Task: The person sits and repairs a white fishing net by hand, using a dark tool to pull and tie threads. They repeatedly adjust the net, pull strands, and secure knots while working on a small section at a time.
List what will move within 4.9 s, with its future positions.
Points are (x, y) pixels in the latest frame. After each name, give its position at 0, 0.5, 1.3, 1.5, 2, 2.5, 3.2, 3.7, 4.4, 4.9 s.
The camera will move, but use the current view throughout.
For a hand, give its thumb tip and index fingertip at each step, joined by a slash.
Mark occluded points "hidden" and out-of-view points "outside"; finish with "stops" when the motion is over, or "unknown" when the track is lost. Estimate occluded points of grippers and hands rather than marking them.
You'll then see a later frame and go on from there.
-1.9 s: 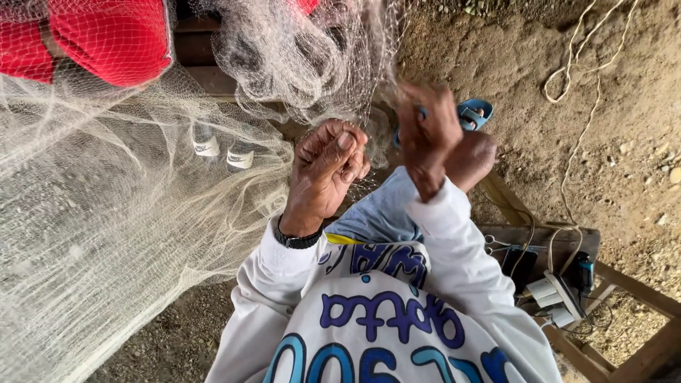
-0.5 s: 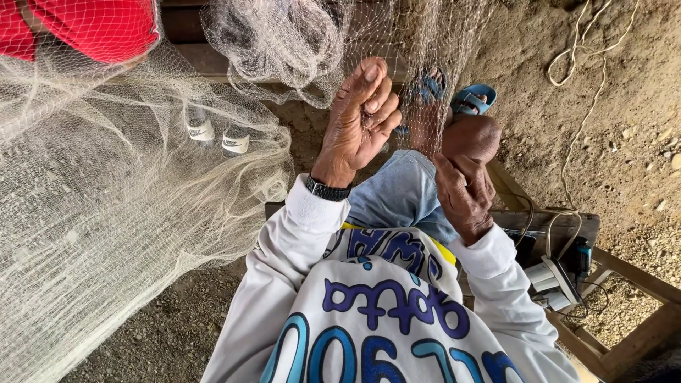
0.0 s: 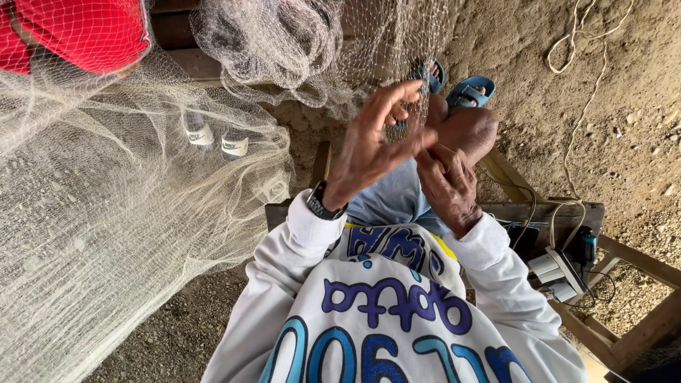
white fishing net: (413, 64) (404, 65) (396, 67) (398, 70) (212, 75) (256, 60) (371, 46) (357, 21) outside outside
dark-handled knife: hidden hidden hidden hidden hidden (459, 173) (481, 287) (543, 245) (501, 119) (420, 17)
left hand: (432, 138)/(414, 82) (394, 96)/(399, 84) (367, 100)/(373, 93) (375, 104)/(381, 96) (207, 112)/(200, 101) (275, 97)/(273, 89) (434, 93)/(442, 83) outside outside outside
right hand: (423, 155)/(417, 150) (419, 149)/(406, 137) (422, 142)/(415, 133) (416, 143)/(414, 136) (455, 142)/(455, 137) (443, 182)/(456, 169) (480, 289)/(488, 280) (526, 243)/(541, 235) (489, 100)/(488, 104) outside

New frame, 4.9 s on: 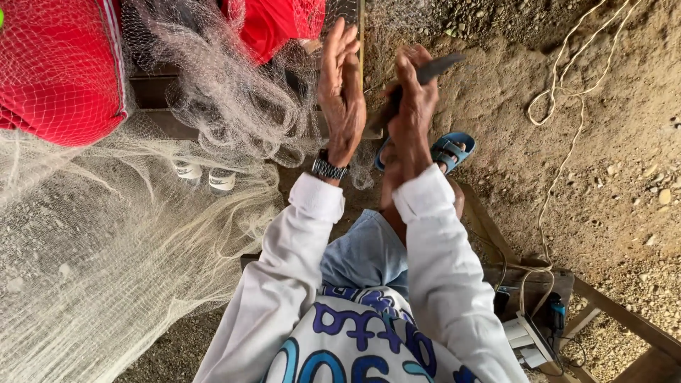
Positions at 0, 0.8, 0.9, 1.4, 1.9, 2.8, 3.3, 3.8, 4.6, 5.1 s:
white fishing net: (378, 43) (483, 113) (467, 123) (447, 160) (458, 154) (454, 167) (467, 174) (453, 200) (435, 199) (437, 193)
dark-handled knife: (413, 83) (474, 269) (461, 277) (445, 285) (434, 286) (474, 275) (483, 275) (494, 270) (497, 271) (485, 272)
left hand: (346, 57)/(337, 27) (481, 195)/(466, 138) (465, 171)/(449, 117) (397, 216)/(388, 193) (461, 202)/(446, 173) (431, 244)/(437, 227) (446, 255)/(454, 236) (436, 244)/(442, 230) (427, 240)/(431, 222) (424, 242)/(432, 213)
right hand: (401, 60)/(412, 48) (460, 237)/(458, 242) (449, 271)/(442, 246) (439, 274)/(435, 266) (424, 275)/(423, 268) (459, 254)/(457, 255) (459, 255)/(461, 255) (472, 259)/(476, 250) (502, 269)/(488, 264) (488, 266)/(475, 266)

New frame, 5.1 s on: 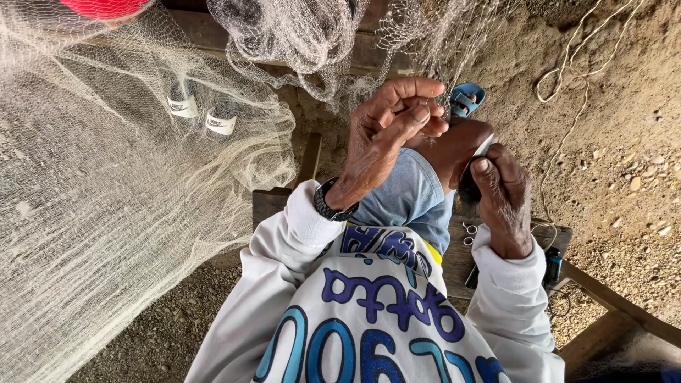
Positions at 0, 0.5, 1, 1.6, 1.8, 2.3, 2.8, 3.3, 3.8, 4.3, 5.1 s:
white fishing net: (447, 53) (439, 52) (421, 52) (398, 54) (397, 56) (392, 62) (394, 63) (392, 65) (394, 65) (391, 67) (389, 69)
dark-handled knife: (475, 168) (476, 165) (466, 155) (429, 151) (416, 147) (408, 140) (406, 140) (411, 144) (416, 149) (417, 153) (418, 155)
left hand: (426, 109)/(435, 87) (409, 99)/(414, 94) (395, 112)/(400, 113) (370, 117)/(375, 118) (369, 124)/(373, 124) (372, 133)/(378, 132) (371, 138)/(375, 136) (379, 142)/(381, 142) (377, 148)/(379, 152) (376, 150)/(382, 150) (372, 147)/(379, 146)
right hand: (480, 159)/(465, 165) (473, 154)/(460, 162) (469, 150)/(462, 139) (434, 150)/(434, 147) (423, 136)/(424, 142) (412, 126)/(411, 132) (404, 130)/(410, 131) (404, 129)/(410, 138) (402, 127)/(406, 153) (394, 131)/(395, 156) (393, 135)/(413, 163)

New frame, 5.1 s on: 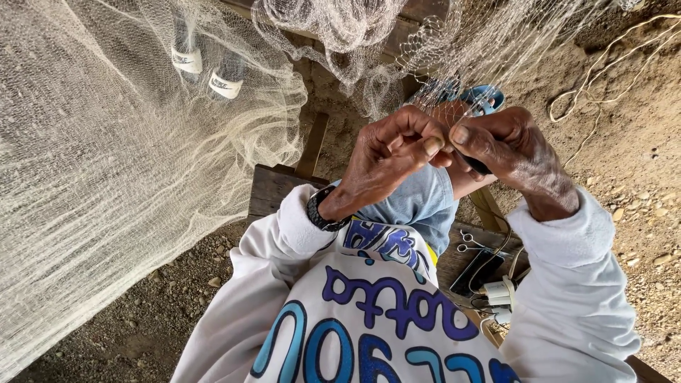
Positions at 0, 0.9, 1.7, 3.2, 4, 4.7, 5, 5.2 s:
white fishing net: (468, 64) (490, 67) (531, 72) (522, 71) (533, 74) (519, 75) (515, 76) (506, 74)
dark-handled knife: (473, 162) (525, 143) (536, 152) (531, 161) (529, 165) (522, 164) (519, 165) (514, 161)
left hand: (433, 146)/(440, 146) (438, 133)/(442, 137) (455, 115)/(474, 116) (461, 132)/(471, 122) (508, 145)/(482, 140) (471, 143)/(473, 135) (461, 132)/(461, 130) (449, 137)/(453, 130)
right hand: (452, 136)/(462, 169) (537, 130)/(517, 110) (502, 129)/(519, 135) (498, 129)/(502, 139) (505, 168)/(501, 140) (491, 134)/(501, 141) (487, 133)/(497, 142) (481, 129)/(490, 136)

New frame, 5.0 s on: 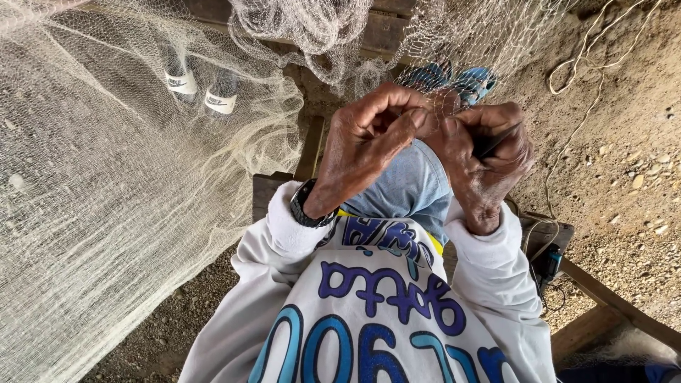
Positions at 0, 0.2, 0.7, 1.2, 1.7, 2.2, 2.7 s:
white fishing net: (468, 53) (462, 53) (450, 54) (419, 50) (361, 36) (394, 55) (414, 67)
dark-handled knife: (490, 143) (486, 140) (479, 137) (473, 128) (441, 211) (411, 239) (427, 168)
left hand: (420, 117)/(423, 114) (413, 123)/(415, 116) (393, 134)/(402, 128) (377, 138)/(382, 140) (336, 115)/(341, 107) (366, 124)/(363, 125) (360, 150)/(386, 145)
right hand: (454, 114)/(464, 122) (449, 112)/(460, 117) (444, 116)/(448, 120) (435, 120)/(436, 102) (476, 186)/(437, 177) (425, 210)/(403, 226) (440, 157)/(447, 181)

